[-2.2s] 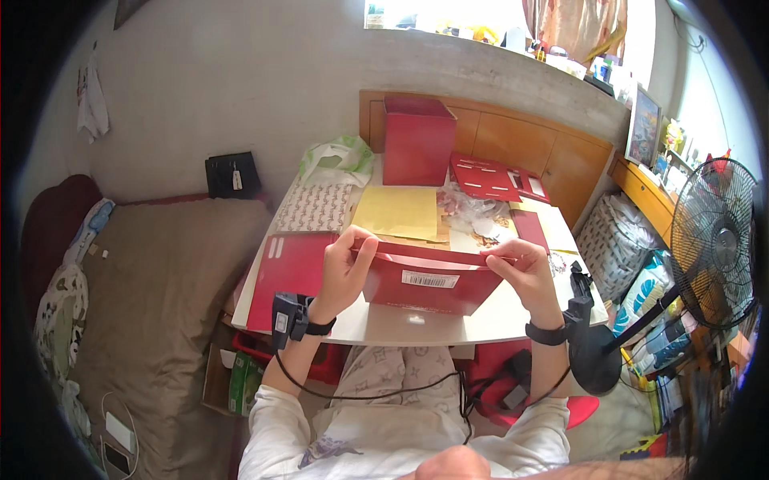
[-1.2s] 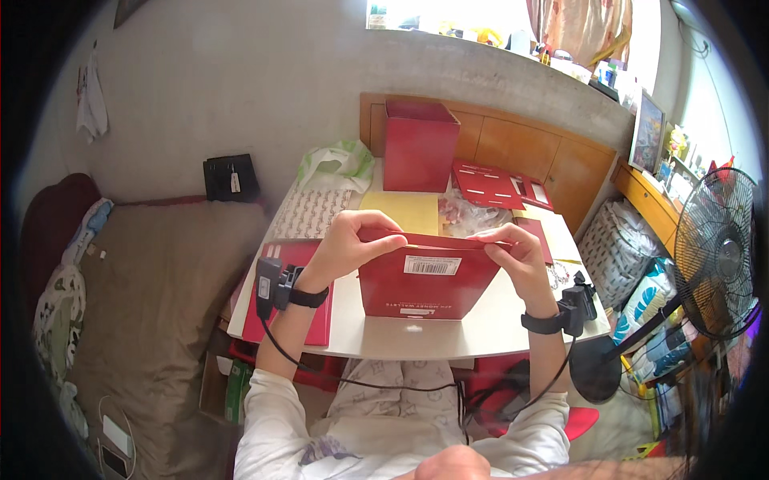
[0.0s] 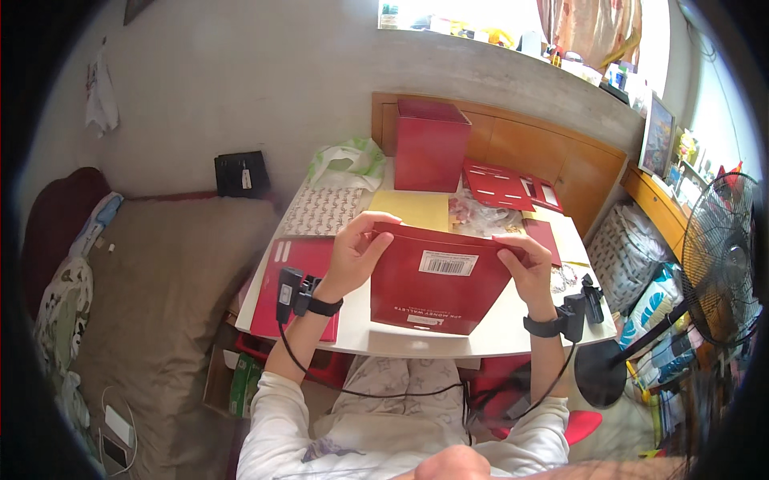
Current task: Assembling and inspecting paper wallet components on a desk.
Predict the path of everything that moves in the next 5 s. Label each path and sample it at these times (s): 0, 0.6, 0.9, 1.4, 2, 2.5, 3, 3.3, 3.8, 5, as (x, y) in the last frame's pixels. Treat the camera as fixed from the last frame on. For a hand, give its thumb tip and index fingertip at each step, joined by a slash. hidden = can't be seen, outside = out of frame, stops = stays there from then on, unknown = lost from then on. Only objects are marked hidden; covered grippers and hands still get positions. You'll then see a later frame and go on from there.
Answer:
red money wallet box with window: (434, 280) (433, 283) (430, 284) (439, 282) (436, 315) (435, 315) (436, 312) (437, 312) (433, 319) (433, 319)
yellow sticker sheet: (411, 209) (411, 209) (411, 209) (411, 209) (411, 209) (411, 209) (411, 209) (411, 209) (411, 209) (389, 210)
left hand: (390, 234)/(396, 220) (395, 245)/(399, 234) (390, 245)/(394, 234) (391, 255)/(391, 253) (402, 362)/(408, 358) (412, 364)/(416, 355) (408, 361)/(415, 354) (402, 359)/(409, 349) (390, 237)/(398, 242) (404, 229)/(407, 224)
right hand: (498, 252)/(496, 237) (491, 259)/(488, 242) (498, 262)/(502, 247) (504, 267)/(510, 263) (465, 369)/(465, 357) (451, 366)/(449, 356) (455, 368)/(453, 359) (474, 358)/(475, 355) (460, 256)/(462, 248) (419, 237)/(420, 226)

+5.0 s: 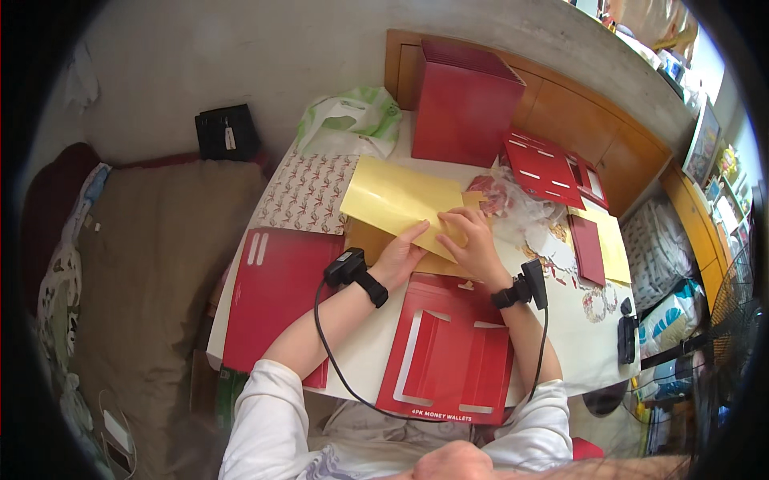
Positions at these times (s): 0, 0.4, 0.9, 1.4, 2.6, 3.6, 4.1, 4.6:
red money wallet box with window: (449, 350) (449, 350) (449, 350) (449, 350) (449, 350) (450, 336) (475, 327) (477, 320)
yellow sticker sheet: (402, 203) (406, 203) (408, 203) (408, 199) (420, 204) (433, 250) stops
small clear round sticker: hidden hidden (448, 222) (449, 222) (485, 225) (476, 385) (485, 393) (485, 383)
left hand: (422, 221)/(426, 212) (425, 224)/(430, 217) (426, 226)/(435, 227) (427, 223)/(435, 220) (417, 206)/(426, 224) (427, 408)/(440, 406) (452, 398)/(473, 384) (455, 397)/(471, 387)
right hand: (442, 235)/(444, 218) (447, 225)/(448, 216) (450, 224)/(454, 221) (451, 223)/(453, 219) (487, 238)/(492, 225) (467, 410)/(482, 396) (492, 403)/(498, 399) (494, 386)/(499, 386)

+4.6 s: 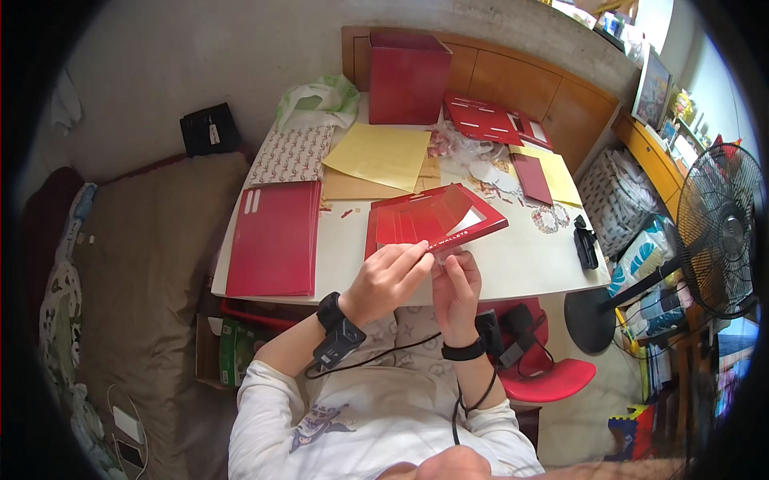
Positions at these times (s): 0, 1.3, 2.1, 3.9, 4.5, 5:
red money wallet box with window: (430, 222) (428, 223) (428, 222) (421, 261) (412, 268) (408, 280)
left hand: (418, 271)/(426, 254) (414, 263)/(420, 256) (418, 266)/(439, 247) (401, 319)/(414, 306) (386, 299)/(379, 282) (400, 294)/(389, 268)
right hand: (449, 261)/(453, 259) (446, 259)/(448, 259) (449, 255)/(446, 257) (439, 317)/(446, 311) (474, 261)/(475, 256) (444, 253)/(449, 237)

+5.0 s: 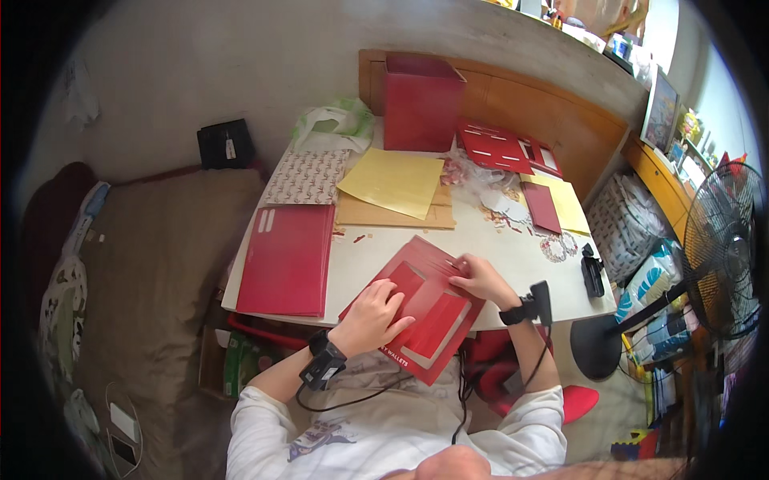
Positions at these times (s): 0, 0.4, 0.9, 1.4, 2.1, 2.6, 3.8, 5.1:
red money wallet box with window: (417, 306) (523, 276) (538, 269) (524, 275) (516, 278) stops
red folding card with white back: (287, 259) (287, 259) (287, 259) (287, 259) (278, 253) (394, 206) (419, 348) (434, 340)
left hand: (408, 320)/(398, 294) (331, 317)/(328, 275) (312, 320)/(310, 284) (309, 321)/(308, 292) (275, 282)/(280, 274) (294, 258)/(302, 254) (362, 296)/(405, 295) (401, 325)/(376, 333)
right hand: (453, 280)/(458, 265) (569, 266)/(570, 262) (580, 276)/(583, 274) (571, 278)/(571, 270) (533, 267)/(529, 257) (444, 234)/(443, 216) (466, 312)/(444, 307) (472, 294)/(475, 295)

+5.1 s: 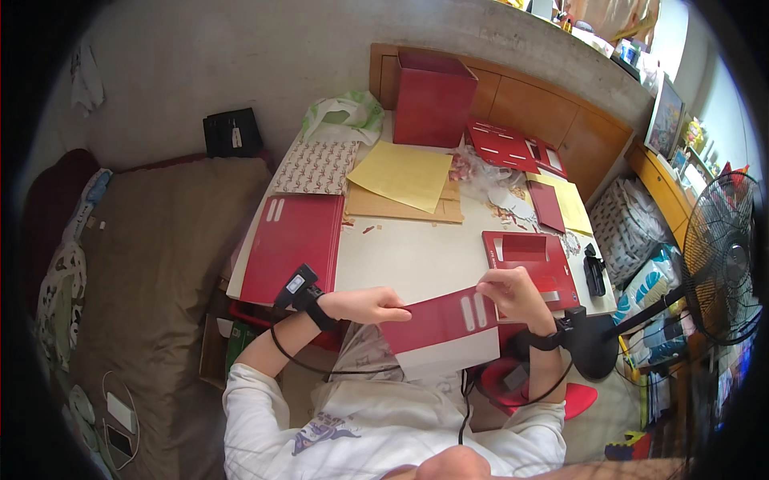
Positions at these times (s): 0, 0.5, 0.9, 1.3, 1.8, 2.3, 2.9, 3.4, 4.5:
red folding card with white back: (441, 331) (431, 293) (425, 277) (426, 328) (415, 360) (400, 360) (461, 287) (411, 261) (434, 236)
left hand: (410, 315)/(384, 323) (378, 287)/(396, 290) (391, 283)/(400, 273) (385, 299)/(405, 293) (427, 328)/(415, 348) (435, 315)/(421, 336) (365, 284)/(385, 301) (400, 247)/(397, 226) (406, 273)/(393, 244)
right hand: (480, 287)/(483, 288) (486, 245)/(483, 256) (469, 282)/(465, 270) (476, 308)/(463, 286) (467, 317)/(434, 316) (434, 305)/(440, 318) (501, 267)/(495, 277) (444, 274)/(427, 273) (425, 277)/(419, 260)

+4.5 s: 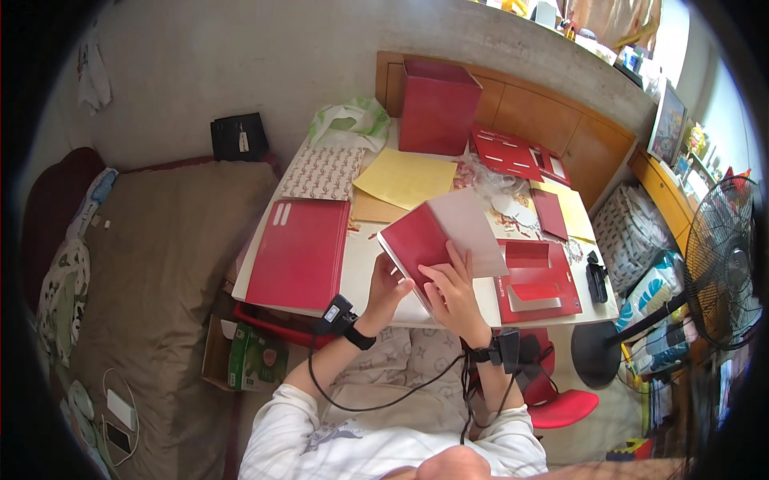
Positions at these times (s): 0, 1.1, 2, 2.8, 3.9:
red folding card with white back: (439, 242) (410, 279) (422, 273) (421, 280) (412, 268)
left hand: (410, 279)/(398, 250) (374, 274)/(394, 257) (394, 276)/(406, 267) (419, 271)/(422, 270) (406, 260)/(409, 259)
right hand: (430, 283)/(424, 266) (436, 290)/(439, 267) (446, 277)/(443, 261) (553, 233)/(558, 218) (545, 235)/(545, 226)

